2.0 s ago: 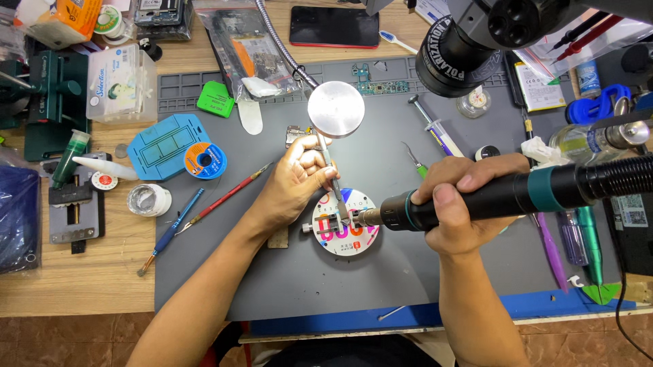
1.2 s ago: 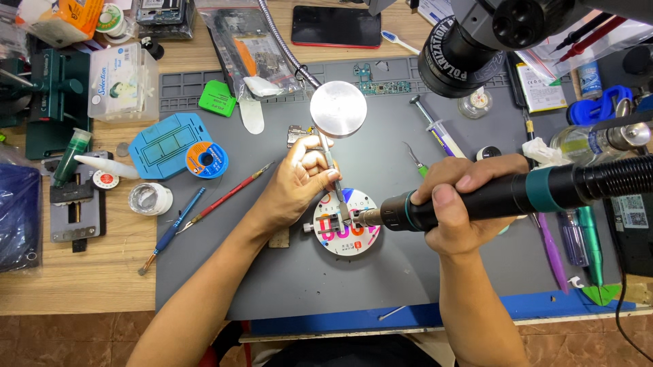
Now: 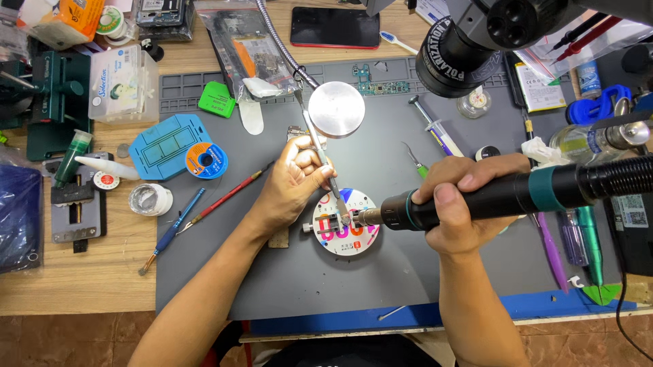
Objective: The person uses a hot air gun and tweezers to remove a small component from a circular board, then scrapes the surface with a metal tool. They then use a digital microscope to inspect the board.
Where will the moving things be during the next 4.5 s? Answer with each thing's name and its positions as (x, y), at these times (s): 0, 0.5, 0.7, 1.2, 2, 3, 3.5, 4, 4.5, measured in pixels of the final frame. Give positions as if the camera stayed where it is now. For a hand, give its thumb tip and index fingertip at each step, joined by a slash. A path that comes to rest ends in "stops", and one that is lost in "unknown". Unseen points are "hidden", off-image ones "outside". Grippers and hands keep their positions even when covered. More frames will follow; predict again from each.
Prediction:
black and teal hot air gun: (498, 196) (497, 198) (496, 198) (491, 197) (493, 197) (494, 197) (500, 200) (503, 202) (506, 209)
double-ended metal scraper: (322, 159) (320, 158) (320, 159) (320, 160) (317, 161) (315, 160) (300, 167) (302, 167) (336, 161)
left hand: (330, 169)/(324, 143) (328, 171)/(323, 148) (328, 172)/(322, 148) (329, 176)/(321, 149) (329, 178)/(320, 152) (324, 171)/(313, 148) (315, 181)/(301, 159) (318, 181)/(304, 160) (340, 167)/(337, 143)
right hand: (446, 183)/(471, 181) (443, 186)/(472, 182) (441, 185)/(469, 181) (440, 186)/(466, 181) (440, 184)/(466, 180) (441, 186)/(468, 181) (446, 186)/(473, 184) (452, 188)/(479, 183) (452, 193)/(481, 190)

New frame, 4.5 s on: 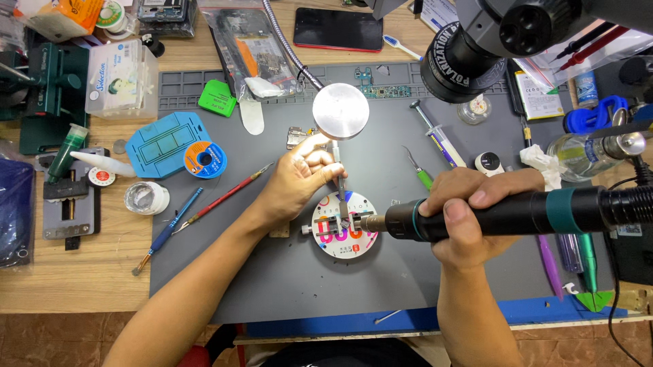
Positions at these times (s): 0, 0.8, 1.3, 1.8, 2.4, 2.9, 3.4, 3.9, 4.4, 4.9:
black and teal hot air gun: (509, 215) (528, 212) (516, 211) (511, 210) stops
left hand: (340, 169)/(338, 145) (349, 173)/(356, 153) (350, 174)/(357, 154) (346, 171)/(351, 153) (343, 170)/(349, 153) (347, 173)/(350, 156) (347, 175)/(352, 156) (347, 176)/(352, 157) (345, 175)/(348, 156) (345, 176)/(347, 159)
right hand: (455, 198)/(484, 196) (484, 192)/(517, 187) (471, 192)/(500, 190) (460, 193)/(492, 191) (457, 192)/(484, 193) stops

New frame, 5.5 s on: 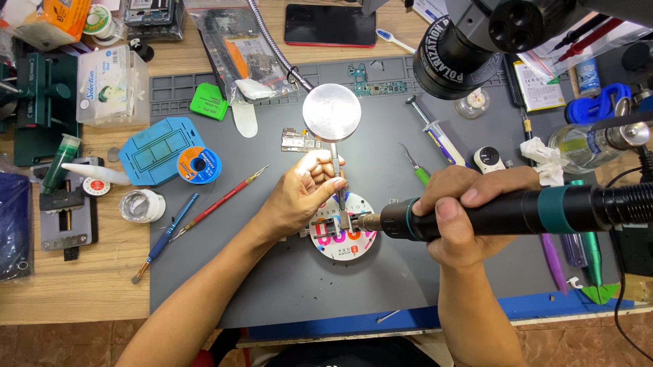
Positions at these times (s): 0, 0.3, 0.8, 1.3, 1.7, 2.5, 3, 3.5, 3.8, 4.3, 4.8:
double-ended metal scraper: (336, 168) (332, 166) (331, 167) (320, 165) (317, 165) stops
left hand: (342, 182)/(338, 166) (336, 174)/(339, 159) (336, 176)/(338, 159) (328, 178)/(328, 165) (328, 180)/(324, 164) stops

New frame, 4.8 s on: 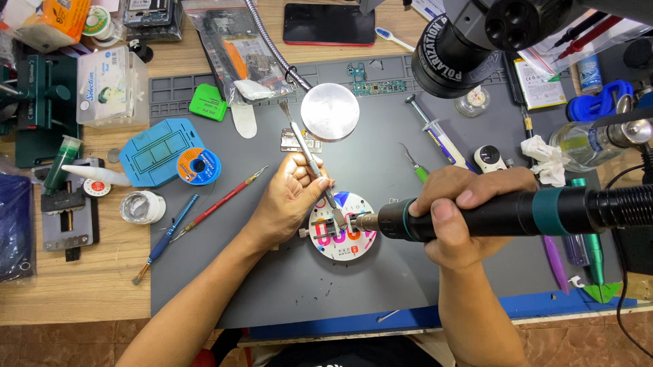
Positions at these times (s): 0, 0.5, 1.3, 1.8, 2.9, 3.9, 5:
black and teal hot air gun: (500, 214) (501, 215) (502, 214) (508, 217) (502, 243) (498, 233) (494, 229)
double-ended metal scraper: (312, 165) (311, 165) (316, 170) (307, 158) (333, 169) (326, 165) (320, 164)
left hand: (325, 180)/(321, 165) (324, 181)/(320, 165) (330, 187)/(326, 171) (315, 171)/(311, 159) (335, 174)/(340, 153) (334, 179)/(335, 163) (329, 178)/(328, 161)
right hand: (444, 197)/(472, 196) (445, 197)/(474, 196) (444, 198)/(474, 195) (453, 200)/(482, 199) (454, 219)/(487, 220) (449, 210)/(481, 209) (444, 208)/(475, 207)

